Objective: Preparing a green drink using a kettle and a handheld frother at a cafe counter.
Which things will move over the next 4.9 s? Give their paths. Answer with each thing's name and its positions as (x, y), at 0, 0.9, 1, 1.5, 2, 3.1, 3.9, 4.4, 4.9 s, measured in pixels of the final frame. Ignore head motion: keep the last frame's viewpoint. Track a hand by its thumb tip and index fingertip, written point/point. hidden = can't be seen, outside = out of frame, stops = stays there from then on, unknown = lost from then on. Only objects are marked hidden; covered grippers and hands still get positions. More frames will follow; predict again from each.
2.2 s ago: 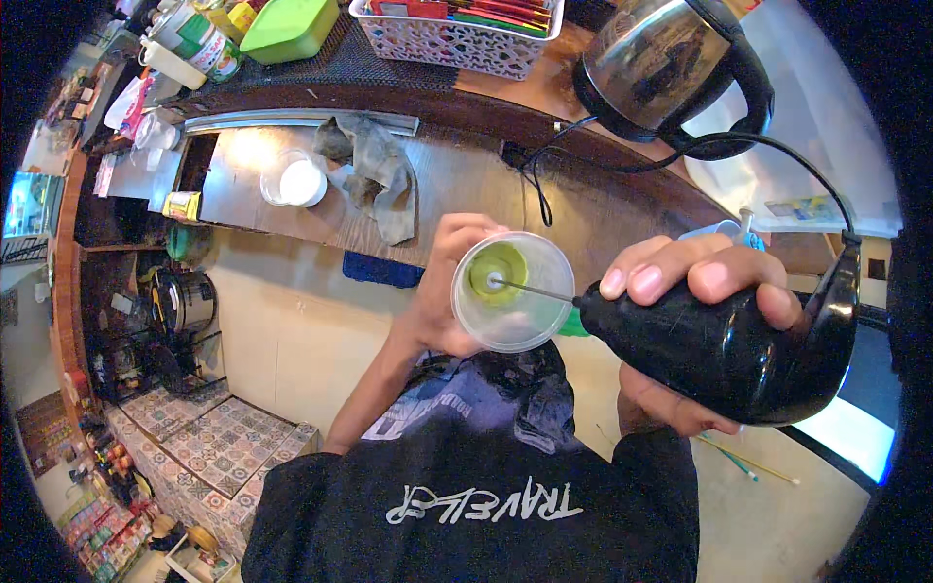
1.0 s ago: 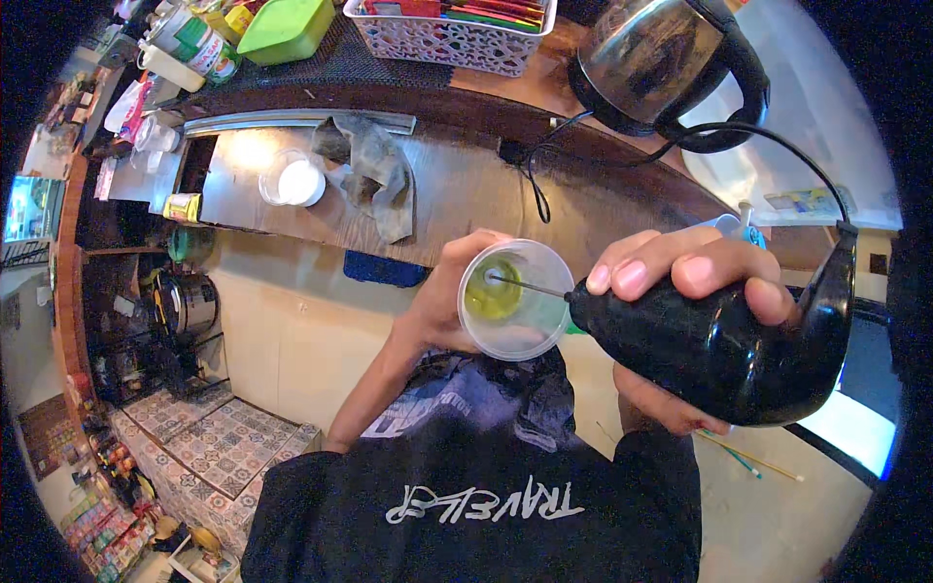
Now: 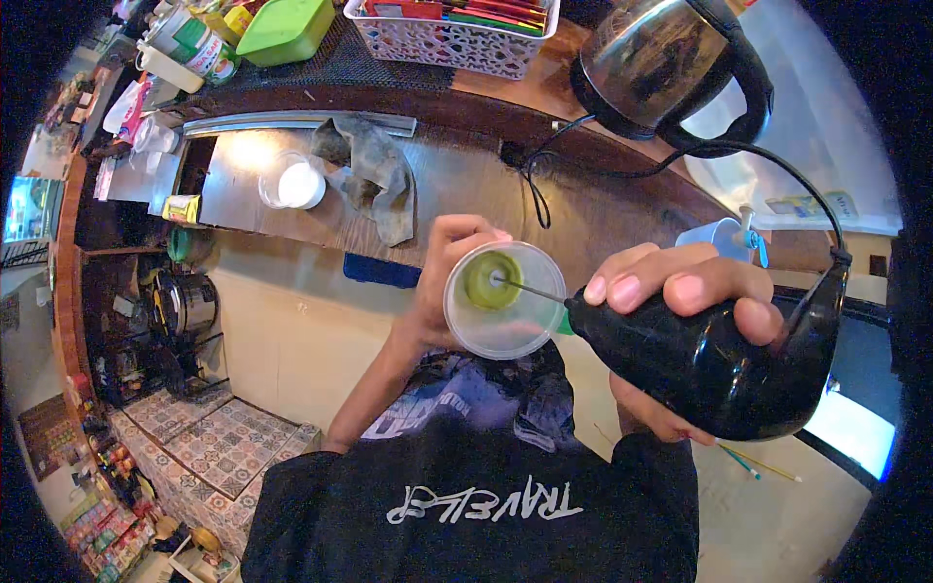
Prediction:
clear plastic cup with green drink: (503, 294) (506, 282) (508, 281) (510, 277) (518, 287) (513, 278) (516, 279) stops
black corded handheld frother: hidden hidden hidden hidden (693, 333) (695, 339) (713, 319) (699, 339) (695, 325)
left hand: (522, 316)/(506, 236) (504, 328)/(493, 228) (510, 327)/(497, 228) (519, 323)/(493, 227) (517, 331)/(503, 231) (516, 322)/(496, 224) unknown

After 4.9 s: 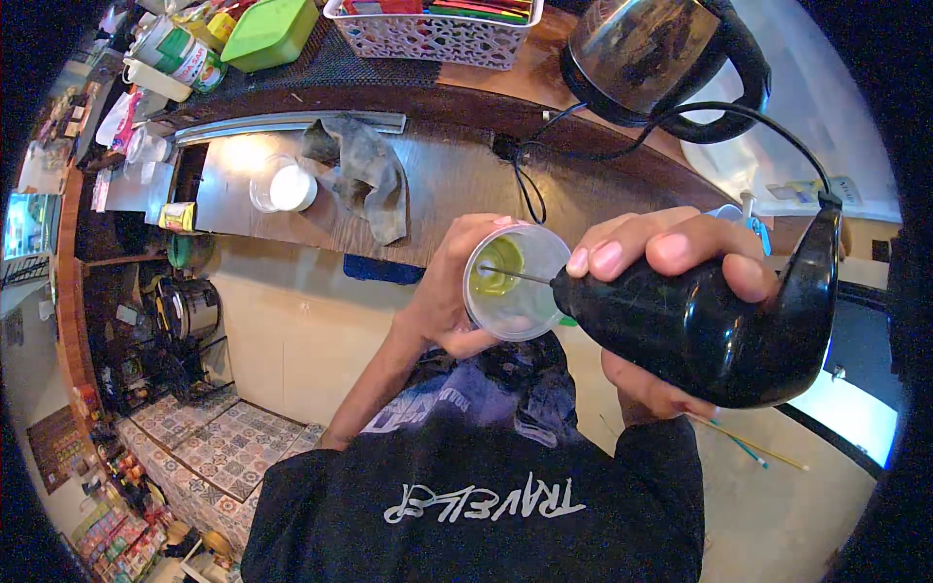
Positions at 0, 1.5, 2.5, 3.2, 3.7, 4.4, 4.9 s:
clear plastic cup with green drink: (515, 278) (522, 275) (519, 270) (520, 268) (522, 268) (515, 263) (511, 260)
black corded handheld frother: (694, 324) (698, 308) (703, 320) (720, 294) (718, 304) (712, 272) (696, 265)
left hand: (515, 323)/(502, 224) (516, 323)/(512, 222) (517, 318)/(503, 215) (521, 319)/(508, 214) (520, 318)/(508, 216) (511, 309)/(502, 214) (508, 299)/(501, 214)
right hand: (742, 345)/(698, 222) (749, 359)/(717, 200) (754, 397)/(732, 220) (765, 380)/(750, 198) (760, 404)/(756, 211) (760, 396)/(769, 205) (744, 348)/(750, 222)

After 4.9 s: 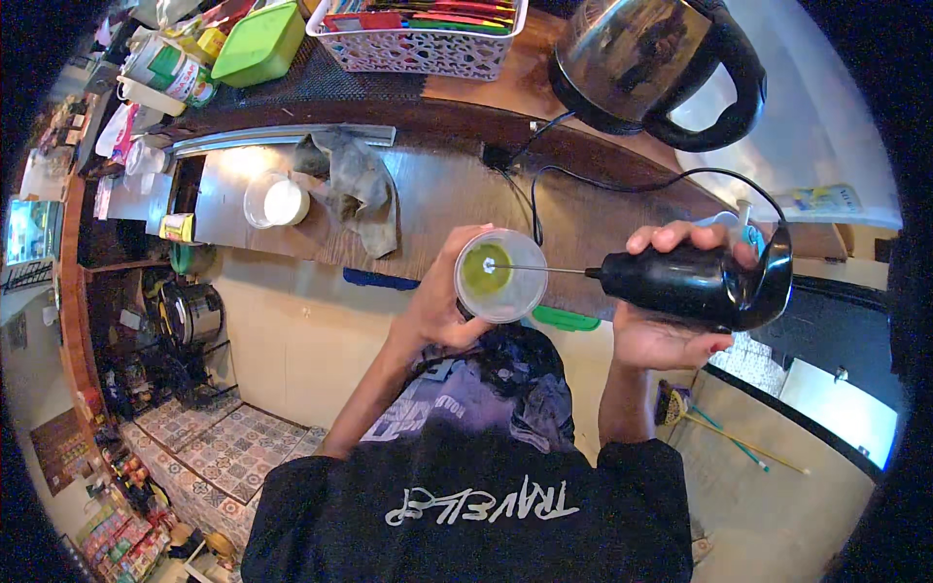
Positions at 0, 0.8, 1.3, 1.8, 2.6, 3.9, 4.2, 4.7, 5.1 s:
clear plastic cup with green drink: (499, 274) (459, 259) (386, 228) (81, 138) hidden (252, 160) (195, 207) (232, 202) (293, 151)
black corded handheld frother: (682, 284) (671, 250) (662, 238) (648, 231) (655, 223) hidden hidden hidden hidden
left hand: (497, 312)/(487, 229) (485, 298)/(441, 217) (397, 274)/(358, 183) unknown
right hand: (729, 370)/(741, 238) (721, 274)/(702, 227) (714, 262)/(690, 219) (694, 247)/(671, 207) (704, 241)/(676, 195) unknown

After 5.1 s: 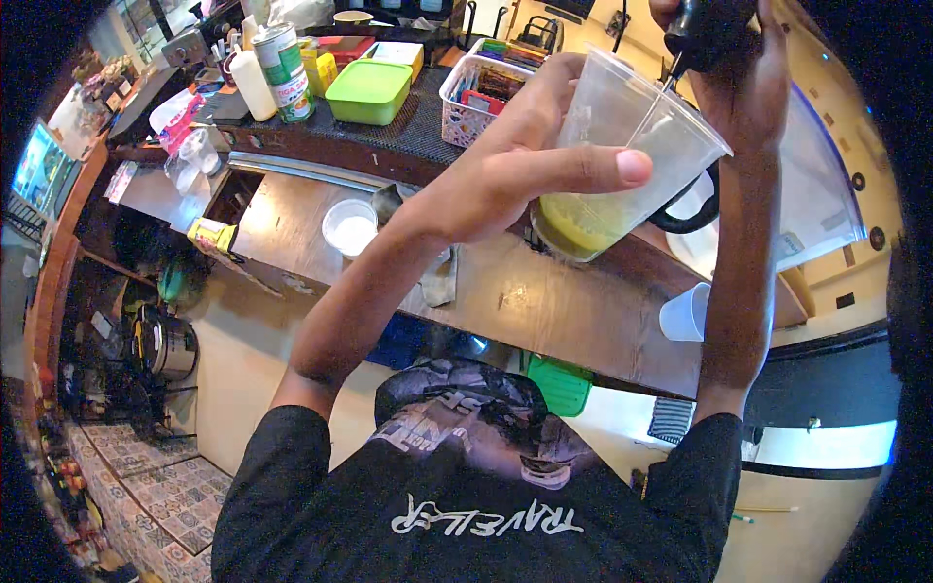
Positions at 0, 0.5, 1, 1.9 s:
clear plastic cup with green drink: (622, 157) (620, 163) (602, 157) (583, 153)
black corded handheld frother: (713, 28) (713, 33) (704, 30) (680, 29)
left hand: (650, 171)/(624, 90) (653, 188)/(628, 94) (634, 179)/(613, 85) (611, 175)/(591, 83)

